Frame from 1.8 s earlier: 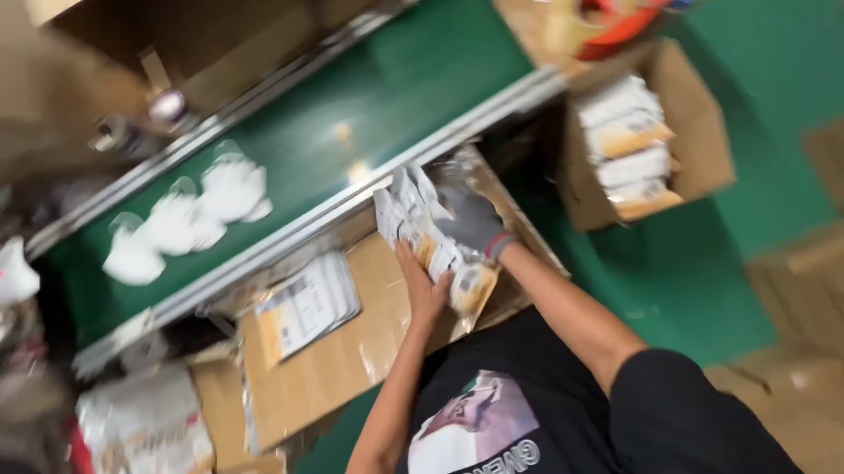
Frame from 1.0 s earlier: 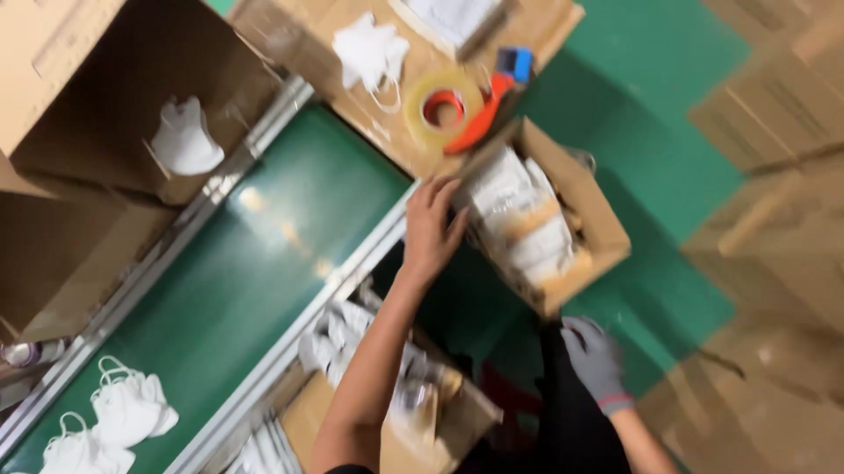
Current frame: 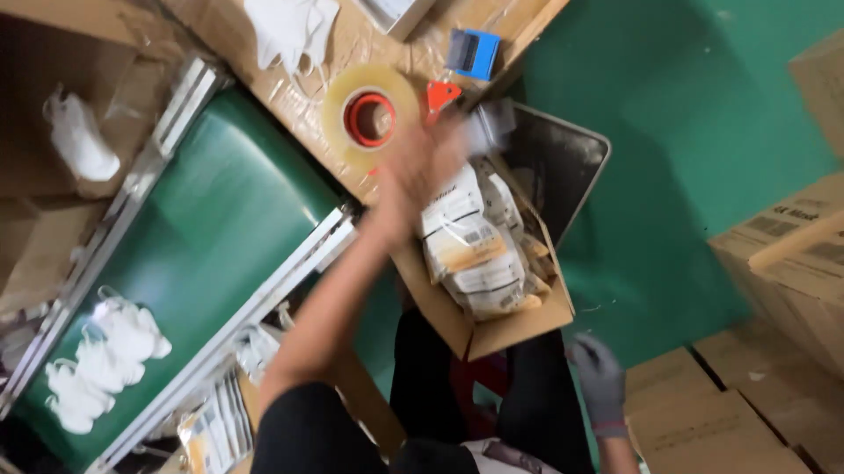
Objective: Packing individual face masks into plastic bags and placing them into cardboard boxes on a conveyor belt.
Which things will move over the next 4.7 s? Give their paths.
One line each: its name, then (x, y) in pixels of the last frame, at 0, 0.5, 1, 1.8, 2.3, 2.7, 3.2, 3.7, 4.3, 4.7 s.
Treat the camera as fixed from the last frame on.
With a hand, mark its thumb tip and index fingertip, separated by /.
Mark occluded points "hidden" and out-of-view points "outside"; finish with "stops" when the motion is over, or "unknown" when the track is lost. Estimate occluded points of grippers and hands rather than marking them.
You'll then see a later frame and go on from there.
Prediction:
AK Mask cardboard box: (485, 257) (449, 260) (457, 234) (461, 239) (488, 235) (472, 215) (493, 228) (489, 228) (487, 212) (487, 212)
orange tape dispenser with tape roll: (380, 121) (380, 121) (380, 121) (380, 121) (380, 121) (380, 121) (380, 121) (453, 253) (481, 253) (497, 212)
left hand: (441, 158)/(443, 131) (406, 229)/(399, 208) (377, 269)/(363, 253) (449, 225)/(432, 204) (503, 213)/(497, 179) (491, 201)/(472, 172) (424, 189)/(396, 162) (445, 264)/(439, 262) (467, 277)/(453, 264) (499, 233)/(465, 240)
right hand: (579, 354)/(578, 341) (440, 309)/(439, 295) (435, 254)/(438, 222) (474, 257)/(476, 233) (513, 278)/(510, 265) (577, 138)/(579, 138) (505, 239)/(510, 207) (504, 243)/(508, 214) (521, 224)/(511, 226) (554, 179)/(552, 183)

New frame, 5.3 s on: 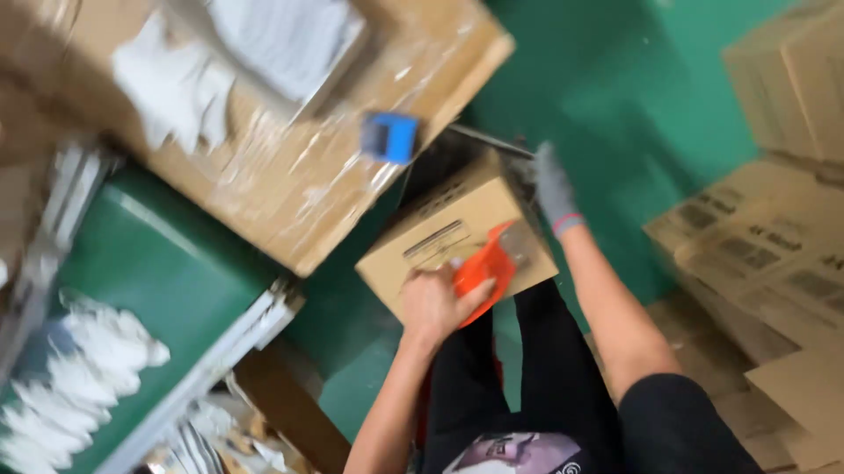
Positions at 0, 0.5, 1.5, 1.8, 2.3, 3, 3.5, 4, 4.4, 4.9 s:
AK Mask cardboard box: (458, 237) (461, 244) (459, 232) (437, 259) (467, 244) (474, 245) (691, 177) outside outside outside
orange tape dispenser with tape roll: (484, 270) (471, 280) (395, 258) (382, 295) (377, 348) (313, 202) stops
blue self-inking stamp: (389, 137) (389, 137) (389, 137) (389, 137) (481, 220) (423, 134) stops
left hand: (493, 274)/(457, 265) (542, 261)/(520, 257) (412, 255)/(402, 230) (409, 265)/(403, 274) (397, 335)/(394, 339) (401, 257)/(374, 244) (605, 217)/(561, 171) outside outside (560, 242)/(555, 229)
right hand: (541, 149)/(534, 141) (439, 212)/(442, 198) (428, 220)/(420, 203) (435, 215)/(435, 195) (494, 216)/(515, 181) (526, 128)/(560, 100) (790, 143)/(756, 168) outside (519, 14)/(517, 10) outside

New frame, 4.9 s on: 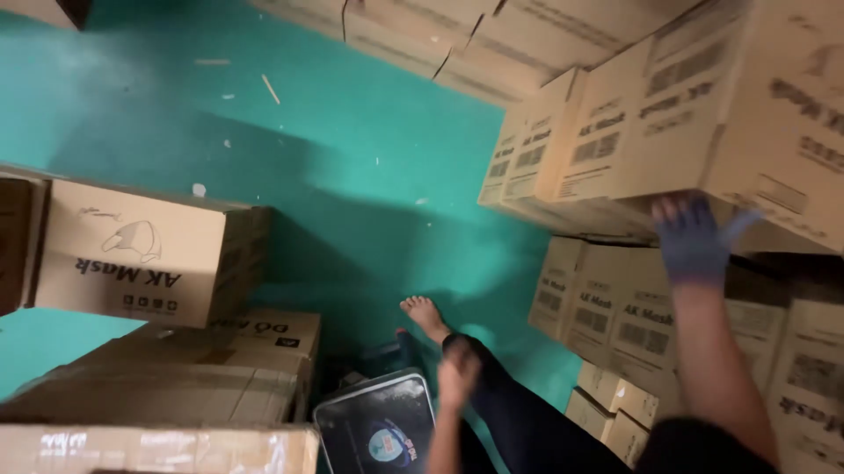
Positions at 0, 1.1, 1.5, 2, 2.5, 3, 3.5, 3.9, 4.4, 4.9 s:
AK Mask cardboard box: (752, 118) (415, 382) stops
stack of white face masks: hidden (175, 467) outside outside outside outside outside outside outside outside
left hand: (464, 356)/(457, 344) outside outside outside outside outside outside outside outside outside
right hand: (757, 208)/(702, 188) (193, 460)/(184, 422) outside outside outside outside outside outside outside outside

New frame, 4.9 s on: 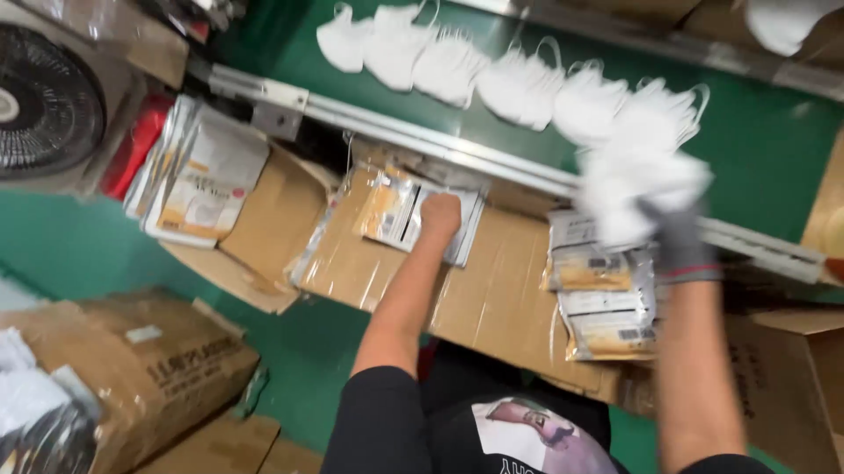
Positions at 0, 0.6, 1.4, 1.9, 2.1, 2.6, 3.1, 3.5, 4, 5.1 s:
stack of white face masks: (640, 188) (488, 221) hidden hidden hidden hidden hidden hidden hidden hidden
AK Mask plastic bag: (406, 211) (408, 214) (510, 218) (511, 286) (529, 294) (547, 296) (580, 277) stops
stack of white face masks: (655, 118) (655, 118) (655, 118) (655, 118) (655, 118) (655, 118) (798, 151) (699, 111) (620, 88) (588, 110)
left hand: (446, 207)/(445, 210) (454, 223)/(455, 219) (522, 266)/(540, 262) (501, 226)/(495, 225) (527, 246)/(524, 243) (514, 241)/(504, 242) (592, 195)/(595, 180) (612, 132)/(617, 119) (611, 147)/(605, 135) (566, 128)/(551, 109)
right hand: (646, 200)/(660, 172) (502, 215)/(500, 212) (541, 242)/(546, 218) (542, 272)/(561, 261) (543, 274)/(547, 273) (591, 272)/(613, 279) (763, 161)/(797, 182) (688, 133)/(715, 126) (610, 104)/(656, 86) (657, 108)/(669, 105)

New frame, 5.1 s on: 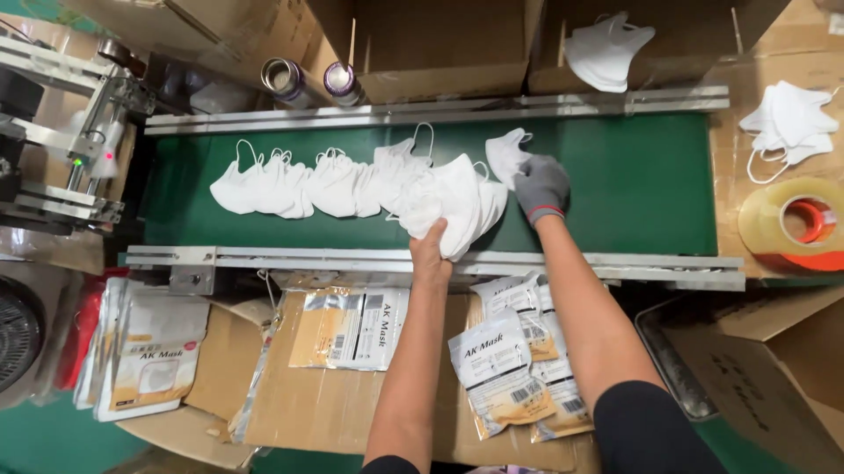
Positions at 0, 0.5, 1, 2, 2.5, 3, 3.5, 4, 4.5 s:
stack of white face masks: (451, 207) (462, 198) (504, 222) (443, 252) (361, 315) (293, 347) (273, 385) outside hidden
AK Mask plastic bag: (340, 329) (340, 329) (340, 329) (340, 329) (339, 304) (343, 306) (339, 305) (375, 318) (432, 294)
left hand: (445, 220)/(430, 203) (459, 212)/(454, 204) (476, 230)/(448, 181) (477, 241)/(460, 201) (379, 311)/(370, 310) (389, 296)/(379, 291) (395, 305)/(391, 304) (408, 314)/(406, 310) (434, 354)/(442, 353)
right hand: (524, 169)/(532, 164) (475, 236)/(464, 222) (484, 225)/(488, 178) (478, 233)/(481, 190) (465, 248)/(475, 219) (430, 269)/(437, 246) (402, 291)/(398, 282) (419, 318)/(429, 291) (453, 310)/(450, 292)

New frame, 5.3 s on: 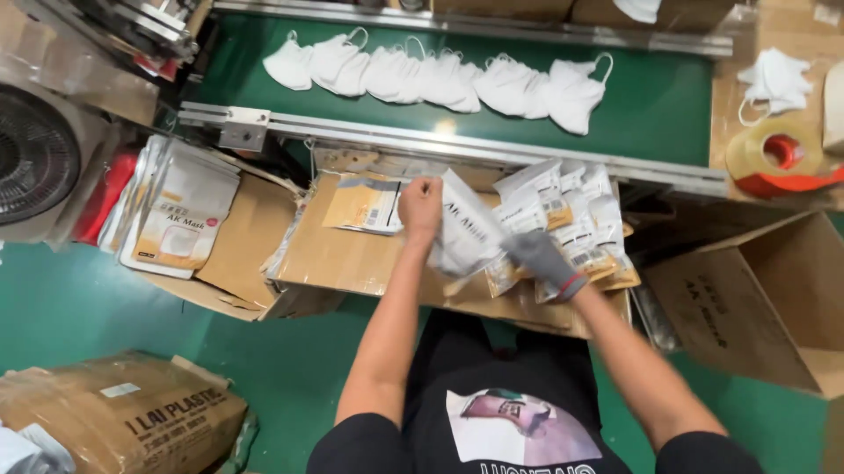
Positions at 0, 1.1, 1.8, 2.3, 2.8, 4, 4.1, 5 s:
bunch of filled mask bags: (574, 224) (566, 202) (745, 338) (721, 301) (757, 274) hidden hidden hidden
AK Mask plastic bag: (464, 230) (588, 200) (758, 307) hidden hidden hidden hidden hidden
stack of white face masks: (575, 95) (575, 95) (575, 95) (575, 95) (620, 116) (564, 85) (589, 80) (488, 118)
left hand: (440, 175)/(437, 182) (490, 214)/(485, 195) (440, 230)/(440, 229) (463, 201)/(460, 195) (568, 140)/(570, 119) (481, 106)/(464, 99) (485, 111)/(481, 109) (484, 139)/(459, 98)
right hand: (505, 233)/(513, 241) (598, 203)/(597, 192) (750, 308)/(760, 307) (735, 273)/(731, 288) (627, 118)/(656, 121) (572, 99)/(576, 90) (578, 93)/(587, 82) (501, 135)/(508, 102)

